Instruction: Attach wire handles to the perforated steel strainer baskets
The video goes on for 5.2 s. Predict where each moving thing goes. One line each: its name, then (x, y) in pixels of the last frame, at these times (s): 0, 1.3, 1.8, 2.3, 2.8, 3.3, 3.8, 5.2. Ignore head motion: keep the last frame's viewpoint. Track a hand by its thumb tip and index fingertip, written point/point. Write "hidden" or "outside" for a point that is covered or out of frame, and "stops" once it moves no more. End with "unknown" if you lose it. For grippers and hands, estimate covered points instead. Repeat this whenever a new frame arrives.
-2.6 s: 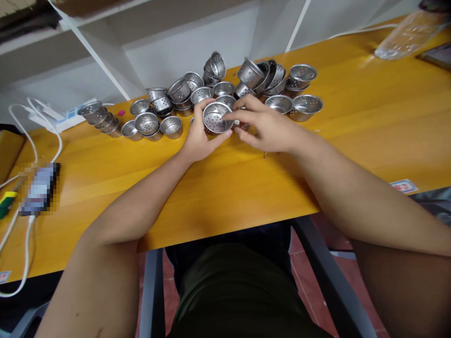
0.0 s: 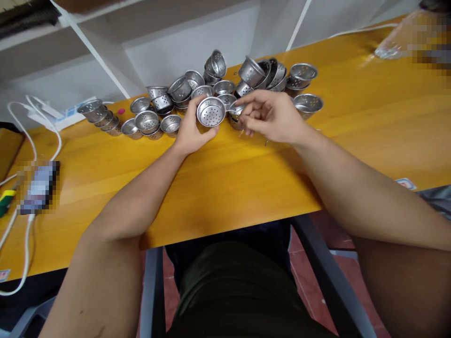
perforated steel strainer basket: (211, 113) (222, 128) (224, 133) (225, 125) (226, 124) (226, 126) (217, 124) (207, 120)
curved wire handle: (240, 120) (232, 126) hidden hidden hidden hidden hidden hidden
left hand: (220, 128)/(206, 96) (235, 147)/(226, 109) (236, 156)/(231, 117) (233, 143)/(230, 108) (236, 141)/(233, 106) (235, 145)/(231, 107) (232, 139)/(219, 109) (99, 96)/(77, 44)
right hand: (231, 124)/(231, 113) (230, 134)/(225, 132) (231, 146)/(237, 146) (230, 140)/(235, 138) (232, 138)/(233, 137) (232, 140)/(236, 139) (229, 135)/(222, 129) (233, 134)/(228, 132)

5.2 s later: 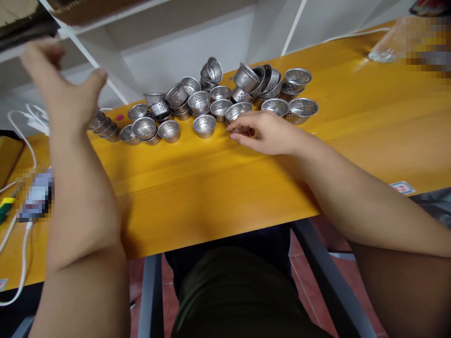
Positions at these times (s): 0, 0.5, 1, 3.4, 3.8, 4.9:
stack of steel strainer baskets: (105, 127) (96, 119) hidden (109, 126) hidden (107, 129)
perforated steel strainer basket: hidden hidden hidden (256, 117) (258, 100) (215, 123)
perforated steel strainer basket: hidden hidden hidden (246, 127) (245, 111) (239, 153)
left hand: (98, 104)/(76, 55) (125, 120)/(91, 115) unknown
right hand: (230, 139)/(225, 137) (230, 139)/(225, 137) (227, 133)/(222, 121) (247, 137)/(240, 113) (245, 124)/(251, 97) (253, 140)/(255, 135)

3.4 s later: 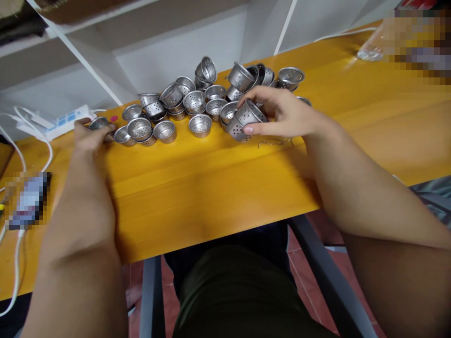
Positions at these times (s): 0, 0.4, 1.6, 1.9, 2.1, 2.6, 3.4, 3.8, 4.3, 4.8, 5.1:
perforated steel strainer basket: (251, 116) (252, 100) (211, 123) (211, 124) (216, 124) (218, 122) (215, 120) (220, 126) (220, 127) (221, 127) (219, 131)
perforated steel strainer basket: (241, 126) (240, 111) (235, 152) stops
curved wire handle: hidden hidden (266, 143) hidden hidden hidden (225, 117) (223, 115) (220, 120) (221, 118) hidden
left hand: (238, 121)/(214, 32) (132, 81)/(127, 6) (216, 145)/(204, 110) (217, 144)/(206, 111) (222, 145)/(210, 112) (226, 133)/(211, 104) (218, 137)/(207, 103) (228, 147)/(216, 110) (230, 146)/(216, 113) (235, 155)/(218, 111) (238, 150)/(221, 113)
right hand: (243, 136)/(235, 112) (240, 123)/(246, 97) (249, 139)/(250, 134) unknown

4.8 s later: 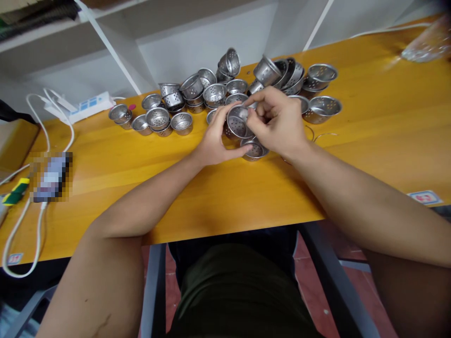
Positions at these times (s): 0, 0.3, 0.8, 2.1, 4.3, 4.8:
perforated steel strainer basket: (240, 122) (238, 126) (238, 127) (230, 117) (216, 109) (216, 109)
perforated steel strainer basket: (254, 150) (254, 150) (254, 150) (254, 150) (245, 125) (238, 123)
curved wire handle: (288, 162) (288, 162) (288, 162) (288, 162) hidden (262, 137)
left hand: (252, 152)/(239, 104) (255, 147)/(242, 106) (244, 157)/(240, 109) (247, 130)/(230, 94) (243, 145)/(237, 110) (239, 142)/(232, 109)
right hand: (239, 112)/(240, 113) (239, 124)/(235, 124) (244, 145)/(241, 144) (244, 136)/(238, 123) unknown

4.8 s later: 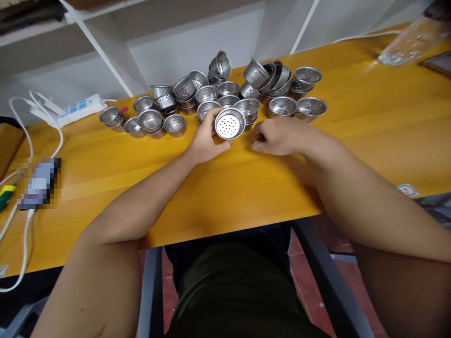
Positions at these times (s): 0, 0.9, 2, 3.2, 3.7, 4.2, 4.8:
perforated steel strainer basket: (230, 124) (231, 123) (230, 128) (228, 126) (224, 122) (218, 112) (248, 91)
curved wire handle: (254, 137) (247, 113) (239, 115) hidden hidden hidden hidden
left hand: (232, 143)/(224, 111) (235, 141)/(227, 111) (243, 149)/(233, 107) (230, 141)/(231, 108) (227, 139)/(221, 101) (222, 132)/(208, 93) (225, 126)/(212, 88)
right hand: (252, 147)/(259, 147) (240, 118)/(237, 116) (224, 120)/(223, 114) (231, 137)/(235, 137) (227, 137)/(224, 126) (229, 133)/(219, 108) (247, 103)/(245, 101)

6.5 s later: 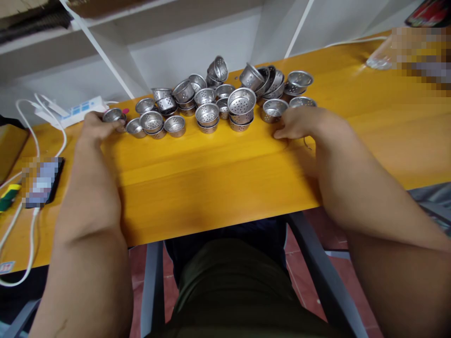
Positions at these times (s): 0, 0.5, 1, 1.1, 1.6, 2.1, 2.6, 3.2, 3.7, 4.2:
stack of steel strainer baskets: (114, 118) (115, 113) (92, 79) (86, 70) (185, 104) (173, 102) (178, 108) (179, 106) (185, 103) (220, 125)
curved wire handle: (282, 140) (267, 140) (265, 135) (265, 133) (267, 118) (267, 120) (266, 120) (266, 120) (266, 119) (245, 112)
left hand: (129, 124)/(114, 124) (131, 108)/(104, 103) unknown
right hand: (275, 134)/(284, 134) (263, 130)/(268, 130) (259, 126)/(266, 124) (254, 124)/(267, 123) (248, 127)/(260, 119) (248, 130)/(259, 122) (249, 131)/(258, 123) (252, 131)/(258, 123) (243, 129)/(257, 122) (231, 111)/(238, 113)

